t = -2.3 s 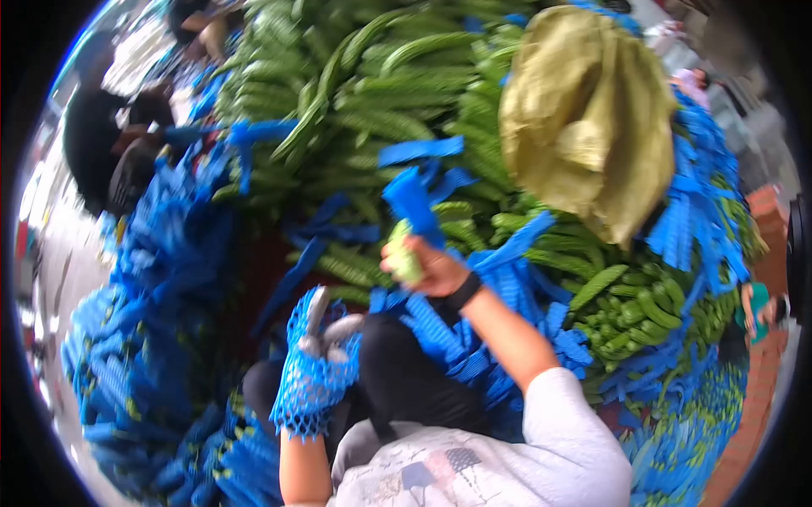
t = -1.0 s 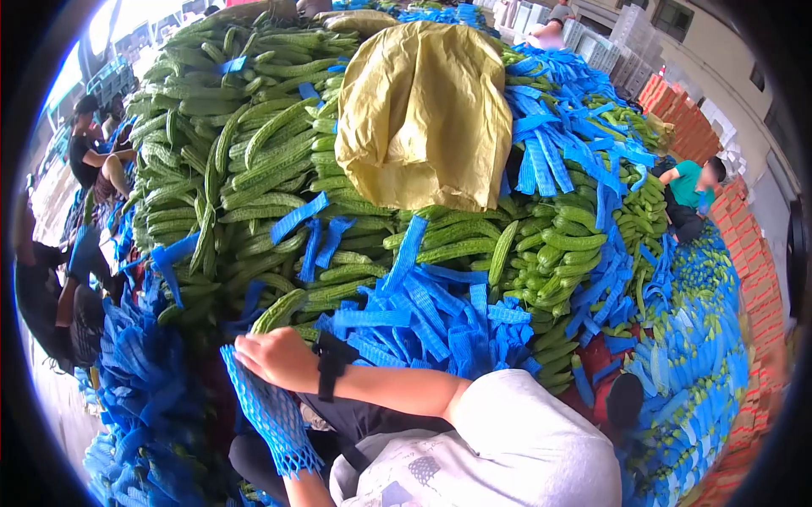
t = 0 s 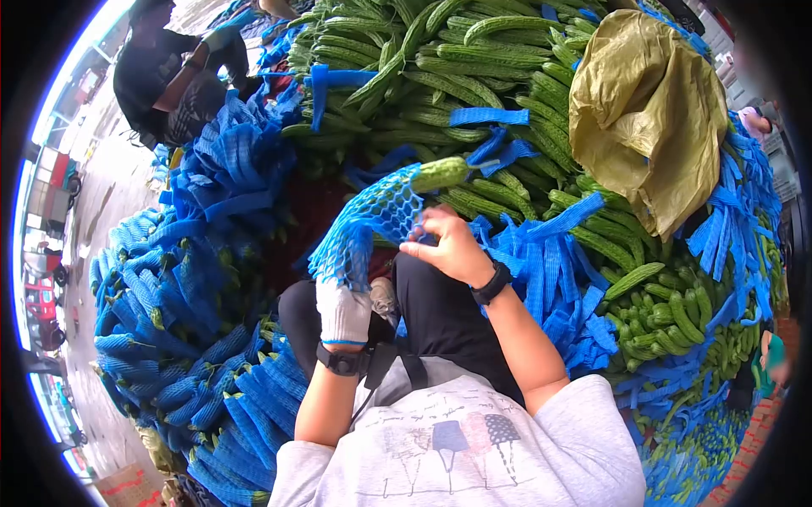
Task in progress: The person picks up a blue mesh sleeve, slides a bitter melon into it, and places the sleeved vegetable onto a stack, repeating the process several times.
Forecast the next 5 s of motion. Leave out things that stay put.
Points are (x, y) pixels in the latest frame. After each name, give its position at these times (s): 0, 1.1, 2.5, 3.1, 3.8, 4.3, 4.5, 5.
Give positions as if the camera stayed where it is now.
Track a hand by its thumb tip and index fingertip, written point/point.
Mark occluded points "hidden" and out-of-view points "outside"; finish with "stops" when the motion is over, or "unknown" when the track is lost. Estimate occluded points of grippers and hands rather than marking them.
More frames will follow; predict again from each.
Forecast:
green bitter melon: (406, 190) (339, 253) outside outside outside hidden hidden hidden
blue mesh sleeve: (365, 226) (339, 253) outside outside outside hidden hidden hidden
left hand: (359, 265)/(356, 242) (284, 303)/(259, 277) outside outside outside outside (212, 456)/(201, 452) (365, 231)/(363, 212)
right hand: (406, 249)/(415, 237) (374, 197)/(370, 183) (378, 249)/(374, 244) (383, 259)/(381, 256) (384, 257)/(383, 254) (431, 210)/(432, 208) (454, 234)/(456, 230) (502, 234)/(505, 231)

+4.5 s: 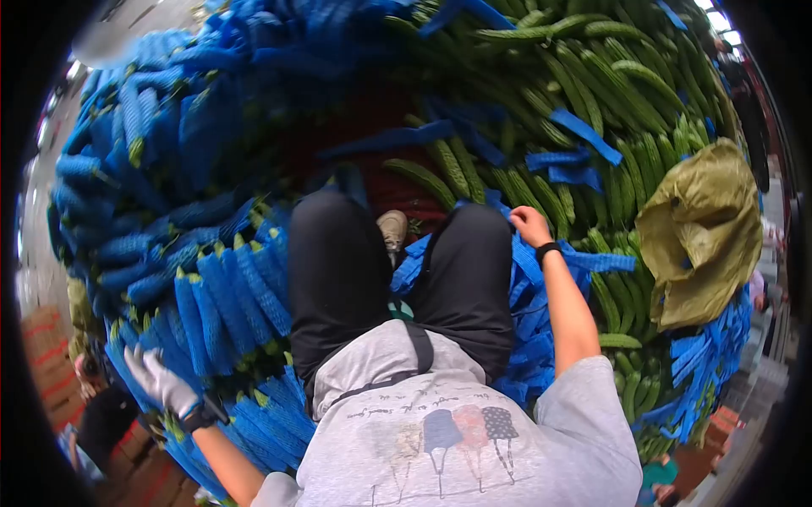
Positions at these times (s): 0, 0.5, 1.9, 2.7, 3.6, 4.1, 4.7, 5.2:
blue mesh sleeve: hidden (550, 229) (539, 194) (424, 169) (437, 201) (458, 213) (410, 290) (476, 207)
green bitter melon: (466, 167) (466, 167) (466, 167) (466, 167) (490, 169) (558, 236) (496, 172) (477, 202)
left hand: (144, 354)/(131, 345) (496, 181)/(501, 159) (453, 249)/(461, 235) (446, 172)/(447, 150) (461, 201)/(468, 177) (494, 190)/(492, 176) (444, 245)/(443, 218) (435, 273)/(427, 232)
right hand: (510, 217)/(512, 214) (548, 242)/(550, 241) (470, 206)/(479, 197) (512, 185)/(508, 183) (502, 190)/(509, 192) (581, 259)/(589, 229) (439, 235)/(444, 227) (549, 148)/(561, 147)

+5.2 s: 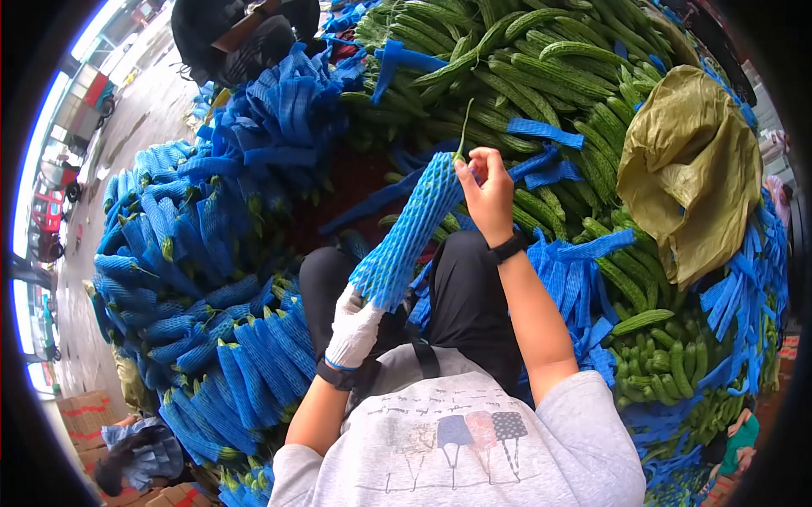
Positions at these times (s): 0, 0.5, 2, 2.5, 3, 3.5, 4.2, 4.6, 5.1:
blue mesh sleeve: (409, 232) (375, 281) hidden hidden hidden hidden hidden hidden hidden
green bitter melon: (412, 228) (386, 275) hidden hidden hidden hidden hidden hidden hidden
blue mesh sleeve: hidden hidden hidden hidden hidden (461, 197) (364, 242) (413, 229) (377, 243)
left hand: (387, 291)/(380, 263) (343, 318)/(354, 286) outside (274, 263)/(273, 244) (404, 227)/(407, 218) (463, 214)/(447, 178) (391, 249)/(386, 217) (385, 252)/(370, 224) (402, 276)/(401, 264)
right hand: (458, 162)/(470, 156) (421, 261)/(392, 224) (473, 209)/(468, 204) (516, 246)/(517, 244) (500, 247)/(500, 244) (469, 185)/(470, 180) (404, 257)/(398, 247) (430, 210)/(432, 217) (390, 237)/(390, 233)

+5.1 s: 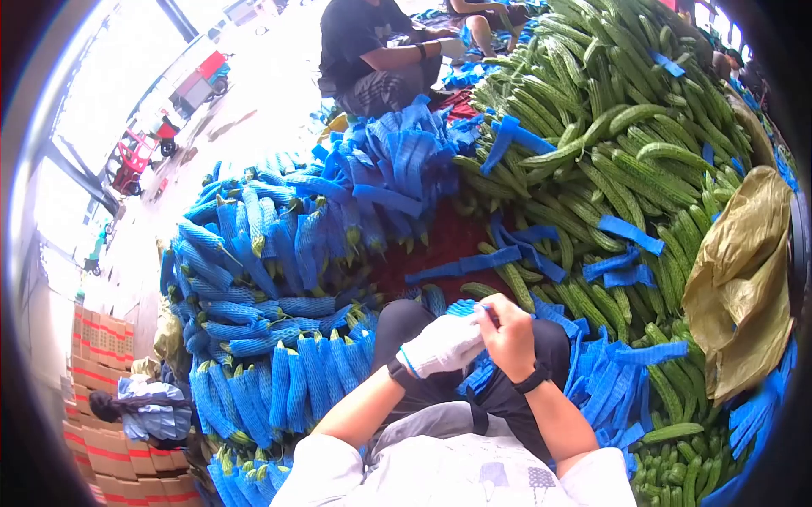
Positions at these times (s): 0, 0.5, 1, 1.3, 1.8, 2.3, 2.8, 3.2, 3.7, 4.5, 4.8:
blue mesh sleeve: (467, 312) (458, 287) (477, 287) (484, 306) (493, 301) (502, 339) (458, 356) (501, 317) (496, 326) (463, 316) (335, 345)
green bitter melon: hidden hidden hidden hidden (640, 292) (582, 282) (521, 287) (509, 307) (503, 319) (451, 313) (327, 342)
left hand: (478, 346)/(481, 335) (466, 316)/(472, 299) (496, 284)/(513, 265) (500, 302)/(517, 284) (520, 284)/(500, 259) (529, 334)/(543, 306) (484, 348)/(485, 316) (463, 367)/(474, 351) (457, 371)/(477, 358) (374, 353)/(375, 310) (378, 352)/(358, 322)
right hand: (481, 311)/(482, 308) (481, 335)/(480, 325) (576, 292)/(577, 288) (588, 309)/(589, 303) (634, 288)/(637, 287) (598, 274)/(573, 273) (499, 311)/(509, 314) (555, 277)/(560, 277) (520, 304)/(542, 293) (501, 325)/(491, 297) (396, 374)/(368, 346)

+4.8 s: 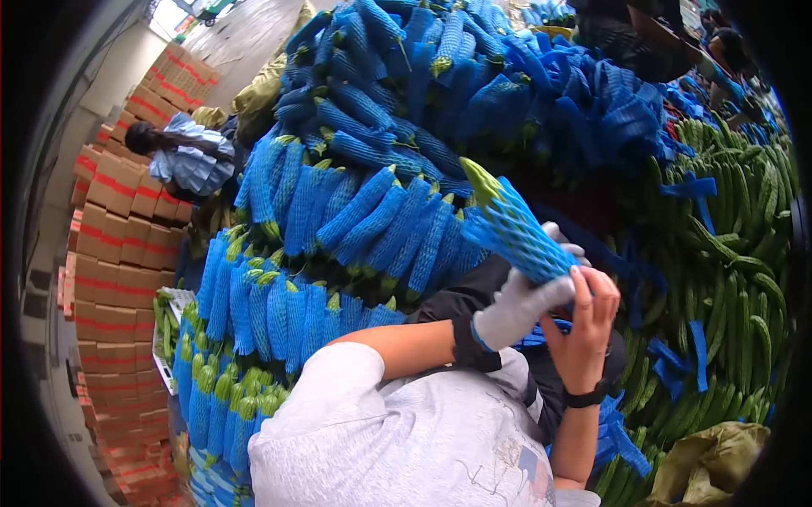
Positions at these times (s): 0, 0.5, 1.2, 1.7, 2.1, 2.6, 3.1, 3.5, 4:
blue mesh sleeve: (520, 234) (290, 150) hidden hidden hidden hidden hidden hidden hidden
green bitter melon: (514, 224) (290, 147) hidden hidden hidden hidden hidden hidden hidden
blue mesh sleeve: hidden hidden (613, 349) (603, 347) (649, 343) (652, 322) (628, 302) (630, 323) (625, 337)
left hand: (566, 283)/(555, 232) (296, 177)/(268, 151) (449, 193)/(454, 182) (646, 293)/(649, 290) (653, 335)/(661, 320) (664, 337)/(677, 319) (644, 335)/(659, 321) (635, 322)/(666, 303) (579, 329)/(590, 326)
right hand: (551, 313)/(571, 273) (625, 355)/(632, 344) (617, 376)/(619, 376) (601, 372)/(602, 370) (657, 369)/(659, 365) (657, 345)/(672, 335) (649, 338)/(645, 328) (664, 331)/(656, 333) (612, 328)/(617, 328)

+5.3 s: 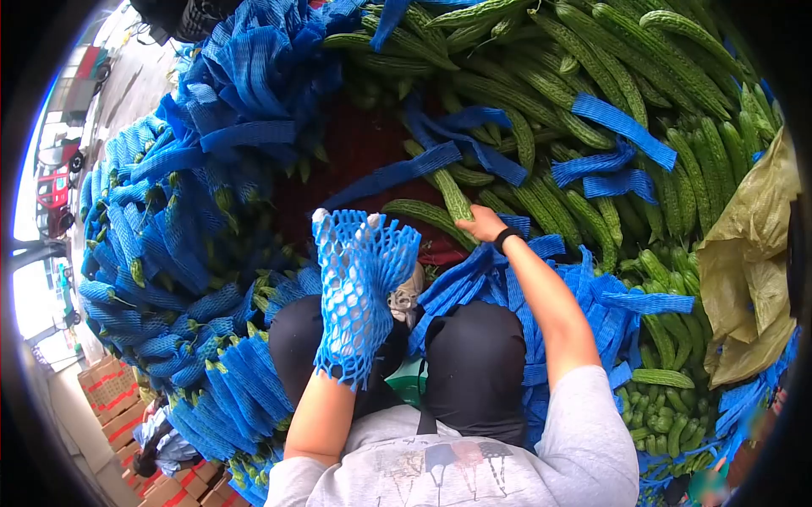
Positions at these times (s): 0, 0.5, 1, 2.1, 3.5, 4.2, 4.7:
blue mesh sleeve: (358, 292) (366, 366) (401, 469) (475, 484) outside hidden hidden
green bitter melon: (450, 194) (591, 228) (531, 232) (498, 365) outside hidden hidden
flat blue mesh sleeve: (393, 175) (617, 138) (562, 100) (505, 135) stops
left hand: (357, 244)/(344, 218) (394, 331)/(406, 264) (461, 460)/(435, 395) (396, 471)/(389, 489) (491, 282)/(496, 264) (480, 290)/(490, 273) (397, 391)/(403, 357)
right hand: (455, 224)/(468, 214) (594, 302)/(566, 289) (458, 450)/(452, 396) (596, 458)/(666, 472) outside outside (571, 391)/(581, 386)

